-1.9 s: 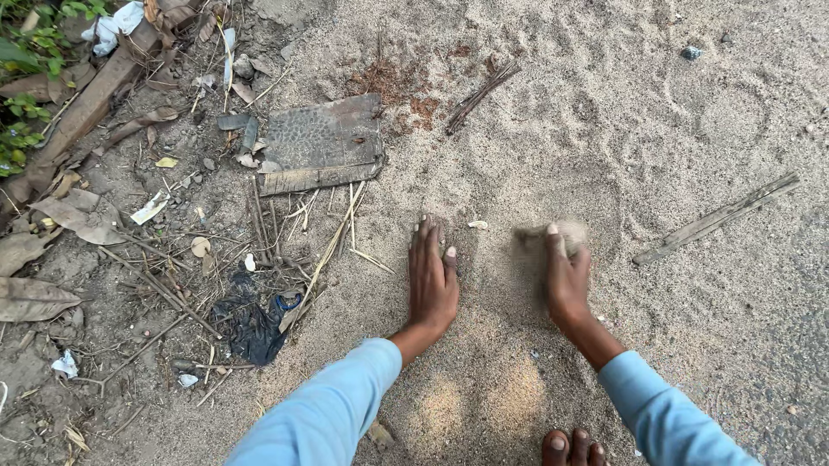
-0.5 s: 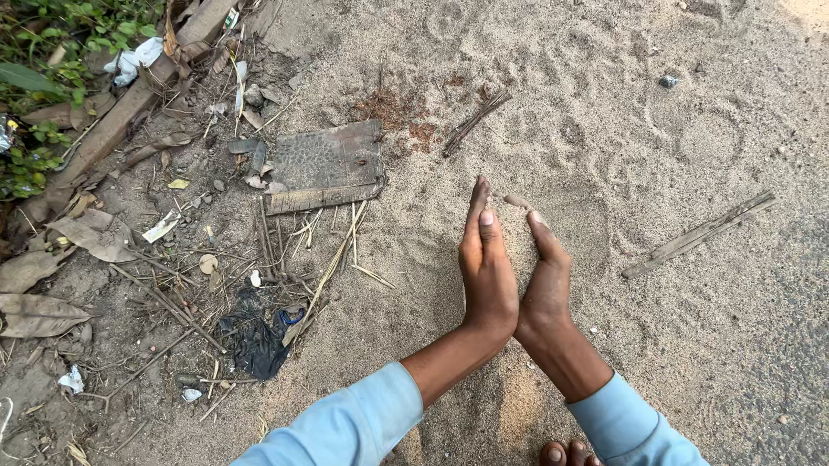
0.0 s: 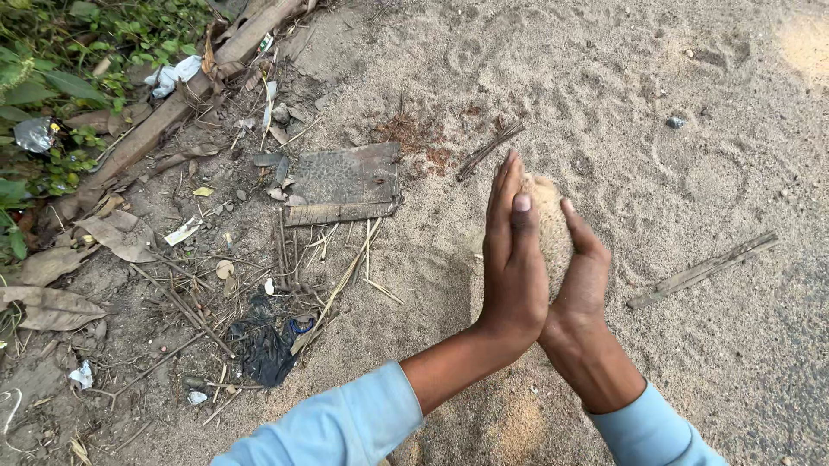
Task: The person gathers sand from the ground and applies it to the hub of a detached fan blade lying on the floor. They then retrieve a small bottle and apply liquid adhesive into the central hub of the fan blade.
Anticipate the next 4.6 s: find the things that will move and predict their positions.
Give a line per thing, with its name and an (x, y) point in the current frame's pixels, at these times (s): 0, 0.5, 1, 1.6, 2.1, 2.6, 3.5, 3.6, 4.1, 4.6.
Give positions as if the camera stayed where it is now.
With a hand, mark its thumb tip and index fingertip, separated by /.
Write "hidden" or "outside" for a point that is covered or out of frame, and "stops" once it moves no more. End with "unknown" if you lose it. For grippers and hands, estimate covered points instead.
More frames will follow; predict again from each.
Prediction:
handful of sand: (549, 227) (714, 41) hidden hidden hidden hidden hidden hidden hidden hidden
left hand: (524, 195)/(516, 156) outside unknown
right hand: (570, 208)/(539, 186) (739, 10)/(658, 23) unknown

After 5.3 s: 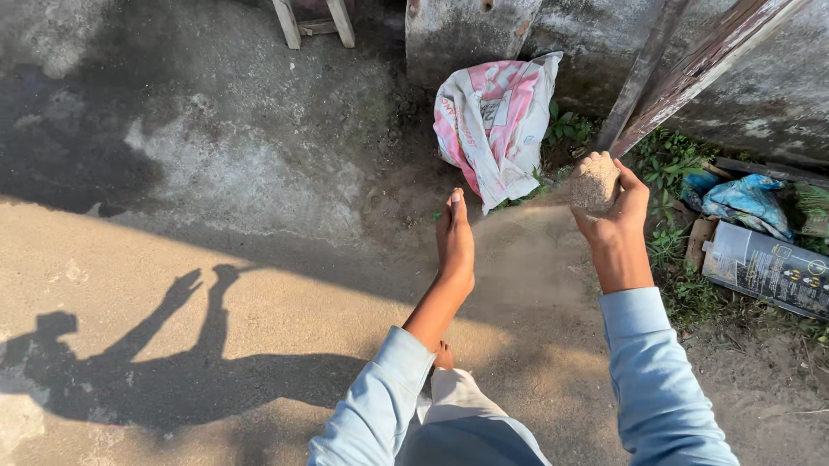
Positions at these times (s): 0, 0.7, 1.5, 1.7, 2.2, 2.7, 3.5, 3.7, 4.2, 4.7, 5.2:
handful of sand: (593, 185) (580, 202) (596, 213) (592, 206) (474, 149) (211, 108) outside outside outside outside outside
left hand: (459, 194)/(463, 190) (498, 181)/(513, 199) (515, 176)/(522, 189) (513, 170)/(519, 182) (408, 137)/(427, 143) (166, 140)/(200, 138) outside outside outside outside outside
right hand: (614, 159)/(607, 151) (604, 190)/(598, 174) (609, 185)/(608, 191) (599, 177)/(604, 190) (470, 116)/(478, 130) (198, 83)/(200, 91) outside outside outside outside outside

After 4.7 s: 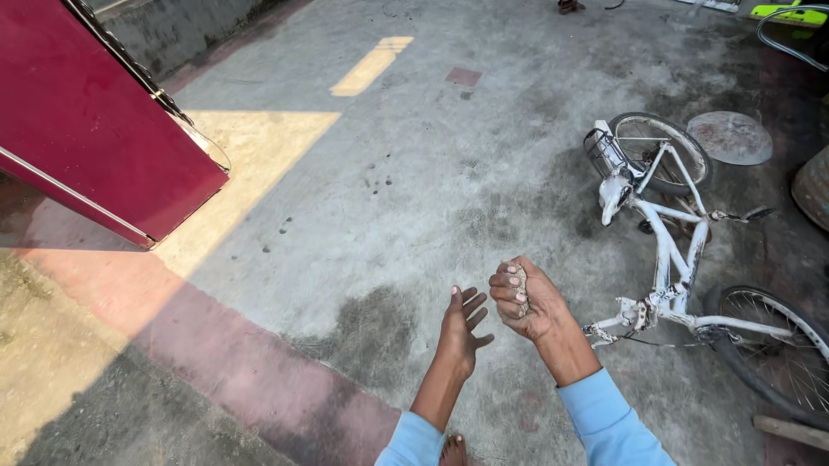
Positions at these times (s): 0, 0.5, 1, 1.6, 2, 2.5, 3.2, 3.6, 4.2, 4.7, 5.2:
handful of sand: (521, 291) (514, 125) (508, 37) outside outside outside outside outside outside outside outside
left hand: (455, 288)/(475, 288) (469, 133)/(485, 145) (470, 45)/(482, 59) outside outside outside outside outside outside outside outside
right hand: (507, 260)/(518, 273) (504, 106)/(511, 110) (502, 28)/(508, 26) outside outside outside outside outside outside outside outside

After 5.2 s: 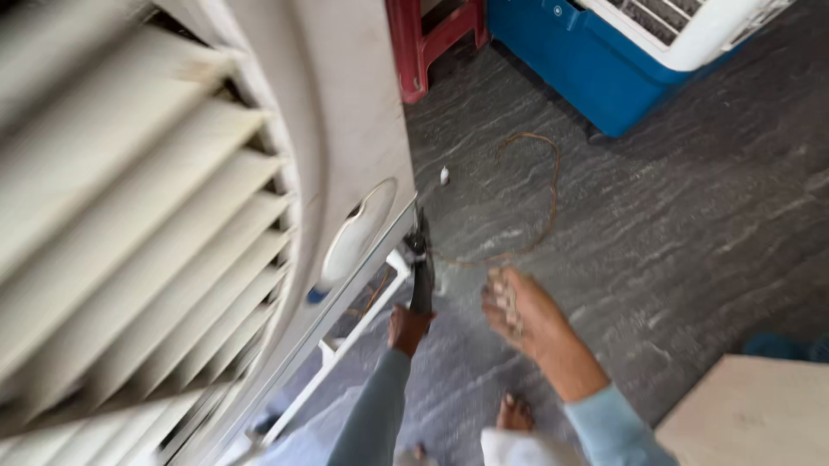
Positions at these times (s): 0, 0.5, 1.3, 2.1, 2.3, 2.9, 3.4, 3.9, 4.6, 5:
handful of sand: (510, 308) (510, 327) outside outside outside outside outside outside outside outside
black five-blade fan: (420, 249) (417, 253) (435, 382) outside outside outside outside outside outside outside
left hand: (435, 315)/(406, 315) (408, 317)/(405, 317) outside outside outside outside outside outside outside outside
right hand: (501, 276)/(496, 292) (490, 294)/(502, 311) (513, 459)/outside outside outside outside outside outside outside outside

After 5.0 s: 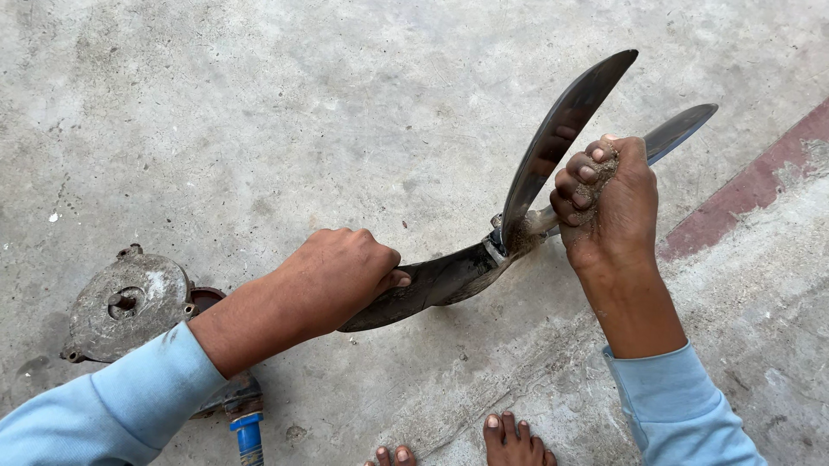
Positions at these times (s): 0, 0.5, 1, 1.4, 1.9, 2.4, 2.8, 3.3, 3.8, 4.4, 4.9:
handful of sand: (597, 183) (603, 204) (551, 159) (523, 150) (524, 158) (517, 160) (482, 225) (417, 292) stops
black five-blade fan: (510, 241) (518, 225) (501, 201) (497, 201) (495, 202) (492, 203) (494, 205) (495, 220) (448, 224) (452, 241) (451, 240)
left hand: (408, 282)/(374, 288) (429, 279)/(389, 297) (454, 253)/(421, 258) (466, 246)/(439, 250) (467, 245)/(447, 255) (462, 251)/(445, 251) (460, 241)/(448, 246) (401, 267)/(395, 287) (364, 283)/(359, 295) (376, 288)/(371, 296) (337, 295)/(331, 302)
right hand: (608, 141)/(604, 160) (616, 147)/(618, 164) (583, 91)/(572, 108) (573, 76)/(563, 96) (575, 83)/(565, 103) (569, 84)/(562, 104) (594, 115)/(598, 118) (625, 139)/(632, 142) (707, 143)/(731, 146) (682, 172)/(691, 170) (630, 163)/(632, 168)

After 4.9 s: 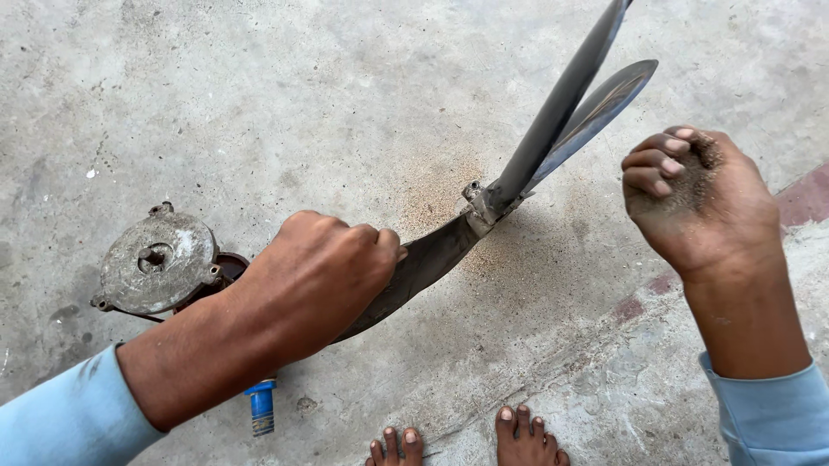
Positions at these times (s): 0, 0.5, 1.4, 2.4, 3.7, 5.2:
handful of sand: (473, 233) (473, 233) (473, 233) (473, 233) (451, 218) (476, 204)
black five-blade fan: (488, 207) (478, 199) (478, 186) (432, 178) (316, 201) (467, 237)
left hand: (366, 254)/(360, 262) (365, 254)/(356, 263) (371, 242)/(371, 261) (340, 228)/(319, 262) (231, 328)/(231, 338) (408, 337)/(411, 347)
right hand: (689, 140)/(693, 143) (554, 116)/(548, 124) (614, 122)/(577, 126) (523, 266)/(546, 226) (438, 283)/(425, 252) (554, 270)/(556, 280)

